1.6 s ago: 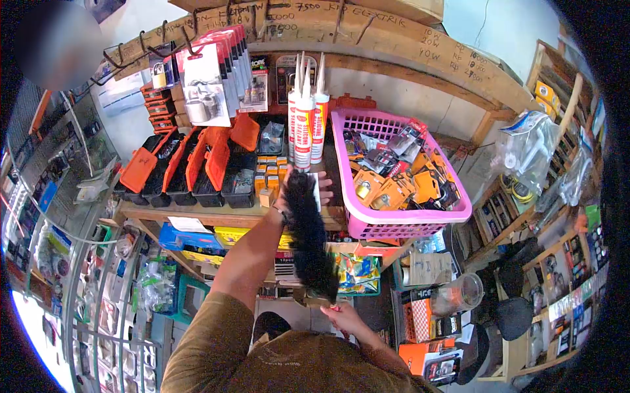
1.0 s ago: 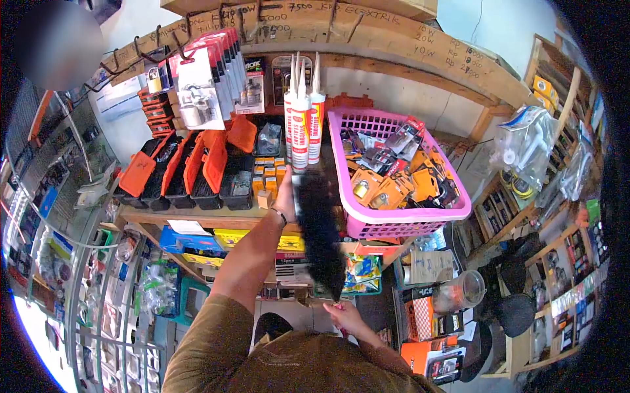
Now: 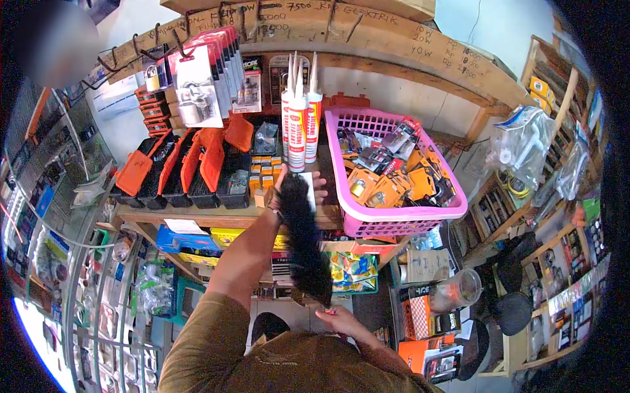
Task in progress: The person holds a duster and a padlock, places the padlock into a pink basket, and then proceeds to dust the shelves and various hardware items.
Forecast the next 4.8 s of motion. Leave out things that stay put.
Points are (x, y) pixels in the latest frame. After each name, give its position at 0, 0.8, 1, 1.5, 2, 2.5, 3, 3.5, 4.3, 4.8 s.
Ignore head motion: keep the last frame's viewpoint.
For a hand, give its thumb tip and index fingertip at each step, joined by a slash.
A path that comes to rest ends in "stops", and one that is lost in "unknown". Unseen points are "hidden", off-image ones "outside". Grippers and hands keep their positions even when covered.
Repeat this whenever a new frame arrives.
black feather duster with pink handle: (305, 248) (303, 248) (321, 245) (321, 241) (319, 241) (308, 244) (301, 247) (308, 246) stops
padlock in blue pack with white back: (307, 191) (307, 191) (295, 194) (294, 195) (293, 194) (299, 193) (306, 193) (305, 185) stops

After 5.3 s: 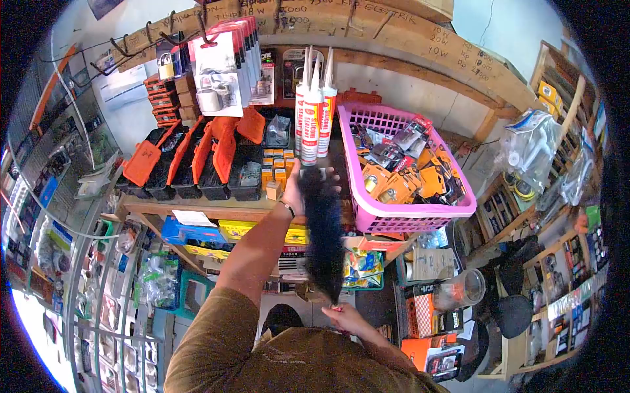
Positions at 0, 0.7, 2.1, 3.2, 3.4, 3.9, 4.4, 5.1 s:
padlock in blue pack with white back: (314, 181) (306, 189) (317, 182) (319, 181) (317, 181) (302, 193) (303, 191) (316, 186)

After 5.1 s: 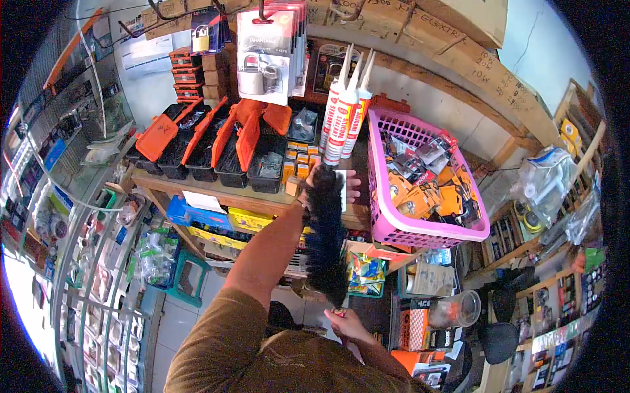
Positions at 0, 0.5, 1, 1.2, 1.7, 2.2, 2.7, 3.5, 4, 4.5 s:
black feather duster with pink handle: (325, 244) (326, 247) (356, 263) (362, 267) (349, 239) (345, 203) (344, 199) (339, 210) stops
padlock in blue pack with white back: (340, 189) (340, 188) (334, 189) (333, 193) (268, 273) (249, 285) (243, 287) (218, 298) (225, 295) (228, 301)
small orange box: hidden hidden hidden hidden (327, 178) (327, 178) (327, 178) (322, 173) (317, 180) (314, 183)
left hand: (320, 158)/(354, 175) (319, 155)/(357, 174) (321, 158)/(356, 176) (317, 163)/(354, 177) (260, 243)/(284, 260) (250, 269)/(263, 273) (247, 275)/(257, 281) (211, 279)/(227, 287) (219, 276)/(236, 285) (222, 281)/(239, 287)
right hand: (327, 309)/(336, 323) (332, 311)/(341, 325) (353, 329)/(363, 342) (350, 333)/(355, 344) (328, 299)/(325, 306) (328, 240)/(326, 244) (331, 229)/(345, 229) (322, 187)/(336, 171) (319, 194)/(330, 170) (310, 197)/(323, 171)

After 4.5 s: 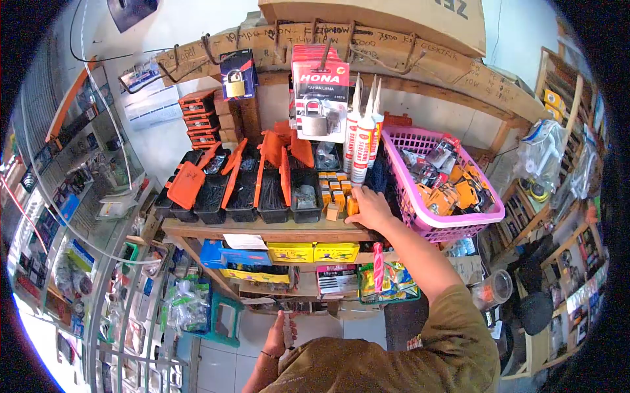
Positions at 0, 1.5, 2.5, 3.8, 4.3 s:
padlock in blue pack with white back: (287, 330) (205, 59) (238, 64) hidden hidden
left hand: (279, 312)/(294, 315) (233, 52)/(187, 51) (255, 56)/(230, 68) (417, 211)/(421, 214) (422, 206)/(422, 208)
right hand: (349, 219)/(357, 193) (333, 292)/(340, 280) (378, 319)/(377, 320) (445, 214)/(441, 216) (448, 215)/(442, 215)

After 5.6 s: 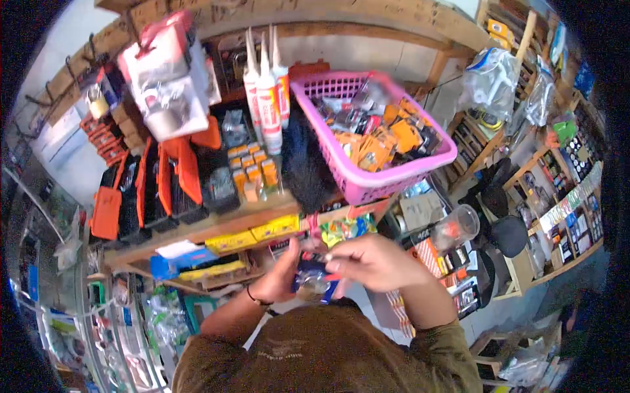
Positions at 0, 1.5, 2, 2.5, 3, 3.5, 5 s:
black feather duster with pink handle: (308, 180) (319, 218) (337, 275) (345, 267) (343, 269) (341, 268) (310, 289)
brass padlock in blue pack: (315, 279) (284, 291) (291, 257) (294, 255) (295, 254) (287, 255) (267, 239)
left hand: (286, 235)/(327, 246) (258, 269)/(294, 274) (262, 242)/(289, 235) (259, 239)/(294, 225) (264, 236)/(298, 226) (256, 237)/(292, 225) (240, 245)/(284, 229)
right hand: (333, 264)/(333, 270) (344, 279)/(340, 281) (373, 328)/(376, 340) (371, 329)/(376, 340) (370, 327)/(375, 337) (372, 326)/(375, 336) (366, 331)/(373, 340)

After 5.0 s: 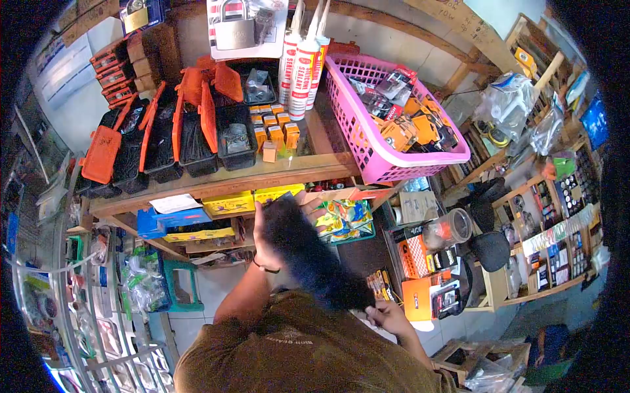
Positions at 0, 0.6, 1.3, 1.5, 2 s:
black feather duster with pink handle: (313, 263) (338, 246) (317, 266) (326, 254) (351, 239)
brass padlock in blue pack: (286, 200) (285, 222) (294, 194) (300, 192) (316, 187)
left hand: (256, 203)/(305, 193) (249, 200)/(294, 189) (267, 189)/(317, 184) (274, 186)/(318, 178) (295, 175)/(335, 165)
right hand: (364, 313)/(369, 323) (368, 306)/(371, 319) (369, 306)/(371, 317) (372, 301)/(377, 312) (389, 289)/(393, 303)

